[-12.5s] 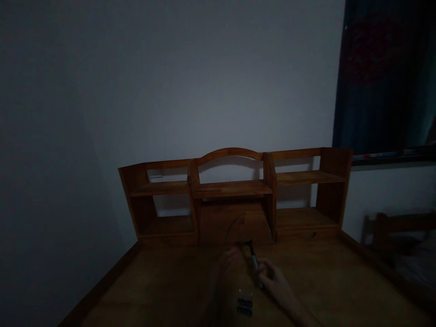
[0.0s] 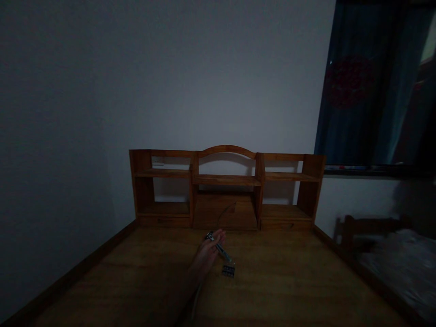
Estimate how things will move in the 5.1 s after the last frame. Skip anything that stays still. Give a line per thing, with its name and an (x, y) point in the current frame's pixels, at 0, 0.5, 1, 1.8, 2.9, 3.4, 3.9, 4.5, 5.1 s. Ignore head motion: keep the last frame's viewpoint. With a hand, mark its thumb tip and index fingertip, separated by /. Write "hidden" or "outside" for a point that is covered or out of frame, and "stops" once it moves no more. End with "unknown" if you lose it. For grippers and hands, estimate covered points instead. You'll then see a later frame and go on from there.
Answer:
silver and black razor handle: (221, 250) (220, 249) (225, 250) (239, 241) (235, 241) (238, 243) (244, 248) (245, 247) (249, 245)
small dark razor cartridge: (209, 235) (210, 236) (215, 237) (227, 232) (223, 237) (225, 235) (233, 242) (233, 243) (229, 242)
left hand: (219, 237)/(221, 231) (219, 237)/(222, 232) (226, 242)/(227, 234) (217, 240)/(221, 233) (221, 238)/(224, 235) (219, 238)/(225, 232) (222, 237)/(233, 236) (222, 235)/(236, 238) (227, 244)/(228, 242)

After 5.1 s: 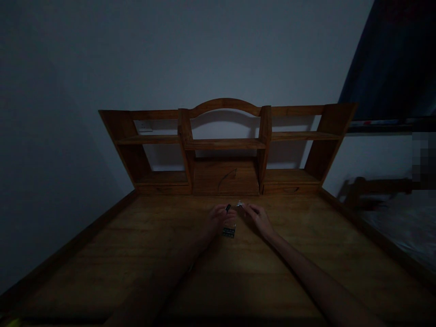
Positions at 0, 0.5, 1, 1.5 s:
small dark razor cartridge: (228, 208) (233, 218) (231, 225) (231, 226)
left hand: (227, 210)/(228, 207) (231, 216)/(233, 217) (233, 223)/(234, 225) (233, 222)/(233, 224)
right hand: (244, 205)/(245, 216) (253, 199)/(251, 211) stops

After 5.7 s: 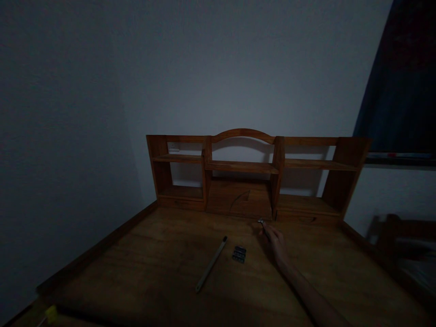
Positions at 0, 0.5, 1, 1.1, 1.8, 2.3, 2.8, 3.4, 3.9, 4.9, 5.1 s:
pale toothbrush with dark bristles: (212, 263) (214, 245) (216, 230) (221, 220) (231, 225) (233, 223) stops
right hand: (266, 225)/(261, 234) (264, 226)/(263, 223) (263, 226)/(262, 219) (262, 226)/(261, 223) (260, 227)/(258, 234) (260, 229)/(257, 233) (259, 229)/(256, 235) (259, 229)/(255, 229) (259, 230)/(255, 227) (259, 230)/(256, 226) (260, 229)/(257, 230)

